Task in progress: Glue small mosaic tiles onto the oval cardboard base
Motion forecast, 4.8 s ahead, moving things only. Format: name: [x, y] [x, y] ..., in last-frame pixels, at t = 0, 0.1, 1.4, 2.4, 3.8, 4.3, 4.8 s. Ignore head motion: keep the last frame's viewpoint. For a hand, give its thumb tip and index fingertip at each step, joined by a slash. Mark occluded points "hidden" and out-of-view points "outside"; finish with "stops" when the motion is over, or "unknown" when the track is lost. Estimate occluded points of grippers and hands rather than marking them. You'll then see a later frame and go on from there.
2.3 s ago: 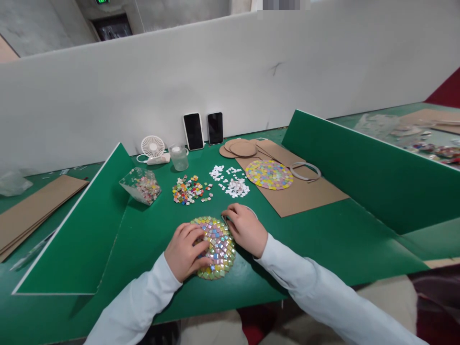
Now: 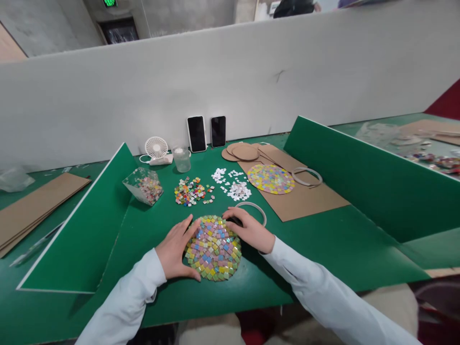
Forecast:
round mosaic-tiled disc: [213, 248] [212, 248] [203, 225] [201, 232] [228, 193] [268, 174] [271, 176]
left hand: [200, 282]/[199, 221] [200, 281]/[198, 220] [196, 232]/[197, 223] [192, 232]/[196, 222] [176, 219]/[198, 218] stops
right hand: [227, 222]/[222, 221] [226, 221]/[222, 219] [219, 236]/[213, 220] [218, 235]/[215, 235] [248, 194]/[244, 197] [275, 180]/[273, 183] [275, 178]/[275, 185]

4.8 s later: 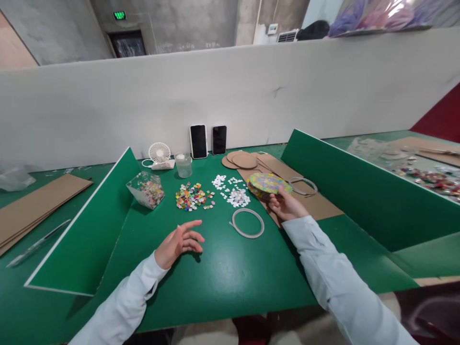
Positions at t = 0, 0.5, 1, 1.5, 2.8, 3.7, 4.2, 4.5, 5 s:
round mosaic-tiled disc: [270, 184] [268, 184] [274, 174] stops
large cardboard disc: [239, 159] [239, 159] [239, 159] [234, 156] [219, 168] [216, 172] [193, 179] [193, 180] [195, 183]
small cardboard disc: [245, 160] [245, 160] [245, 160] [241, 159] [204, 173] [209, 178] [195, 176] [195, 177] [204, 177]
small cardboard disc: hidden hidden hidden hidden [233, 179] [225, 164] [228, 159] [219, 172] hidden
left hand: [182, 223]/[200, 222] [182, 223]/[201, 223] [185, 222]/[202, 223] [185, 220]/[203, 222] [202, 185]/[196, 181] [203, 188]/[197, 179] [187, 182]/[183, 178] [186, 181]/[180, 177] [177, 180]/[184, 181]
right hand: [274, 186]/[274, 193] [281, 192]/[284, 191] [242, 172]/[242, 165] [233, 168]/[236, 165] unknown

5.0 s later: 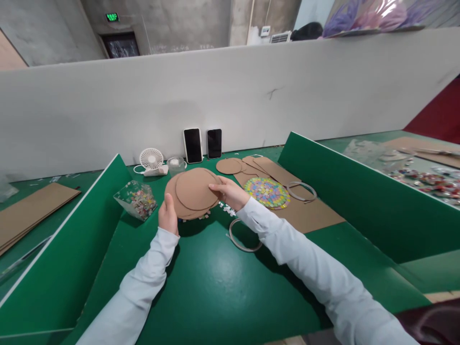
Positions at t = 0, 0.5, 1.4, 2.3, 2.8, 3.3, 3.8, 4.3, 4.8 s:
large cardboard disc: [187, 196] [187, 191] [187, 189] [201, 211] [189, 198] [193, 197] [187, 196] [212, 229] [214, 237]
small cardboard disc: [197, 189] [251, 154] [228, 166] [232, 167] stops
left hand: [168, 192]/[177, 191] [167, 191]/[173, 186] [178, 197]/[182, 191] [187, 198]/[191, 194] [171, 191]/[177, 187] [176, 192]/[180, 187] [173, 194]/[176, 189] [201, 251]/[209, 229] [204, 253]/[223, 246]
right hand: [210, 185]/[209, 178] [258, 157]/[260, 151] [229, 168]/[226, 162] [210, 192]/[204, 188] [203, 207]/[201, 174] [208, 186]/[203, 176] [203, 193]/[207, 194] [219, 218]/[217, 215] [222, 224]/[215, 214]

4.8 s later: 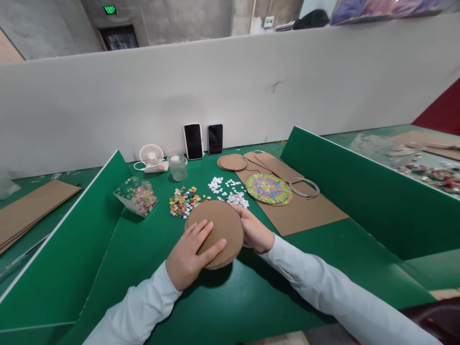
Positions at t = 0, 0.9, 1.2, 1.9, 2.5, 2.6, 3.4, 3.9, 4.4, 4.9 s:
large cardboard disc: [214, 234] [214, 233] [212, 232] [198, 220] [201, 221] [200, 221] [201, 235] [200, 236] [206, 246] [206, 247]
left hand: [204, 250]/[224, 243] [203, 249]/[222, 245] [200, 247]/[219, 245] [185, 224]/[180, 208] [188, 221]/[187, 207] [188, 222]/[187, 208] [194, 225]/[192, 218] [192, 224]/[191, 218] [200, 233]/[199, 224] [201, 233]/[201, 224]
right hand: [222, 220]/[215, 210] [224, 217]/[216, 211] [225, 214]/[216, 213] [224, 207]/[228, 213] [224, 208]/[226, 211] [224, 209]/[226, 212] [224, 219]/[224, 223] [227, 211]/[229, 214] [221, 216]/[219, 220] [222, 216]/[220, 221]

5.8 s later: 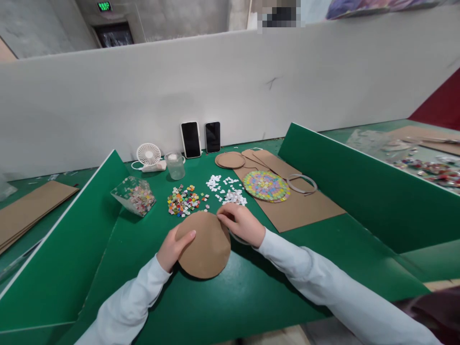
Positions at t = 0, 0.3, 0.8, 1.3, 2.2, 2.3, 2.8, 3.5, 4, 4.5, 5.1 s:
large cardboard disc: [203, 245] [204, 246] [208, 256] [210, 268] stops
left hand: [196, 230]/[197, 222] [198, 231]/[199, 223] [200, 237]/[198, 231] [196, 235]/[198, 234] [200, 241]/[203, 242] [199, 240]/[202, 242] [200, 242]/[204, 241] [197, 238]/[200, 241] [197, 235]/[198, 239] [192, 232]/[193, 236] [156, 216]/[151, 226]
right hand: [220, 216]/[218, 220] [221, 217]/[219, 221] [220, 209]/[220, 212] [216, 220]/[214, 226] [204, 240]/[199, 241] [205, 240]/[199, 239] [203, 241]/[202, 241] [205, 238]/[199, 239] [206, 231]/[197, 235] [207, 231]/[193, 231] [210, 223]/[201, 226]

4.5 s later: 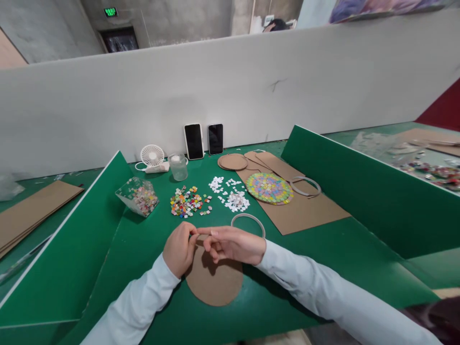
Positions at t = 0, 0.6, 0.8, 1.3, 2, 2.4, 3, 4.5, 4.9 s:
left hand: [195, 233]/[196, 237] [160, 217]/[154, 226] [143, 219]/[143, 222] [134, 222]/[133, 219] [170, 222]/[168, 212] [189, 222]/[178, 198] [192, 206]/[190, 197] [176, 216]/[170, 209] [170, 213]/[170, 209]
right hand: [211, 232]/[196, 232] [213, 224]/[205, 227] [213, 224]/[208, 226] [216, 221]/[212, 222] [212, 230]/[208, 228] [207, 245]/[203, 225] [208, 243]/[203, 226] stops

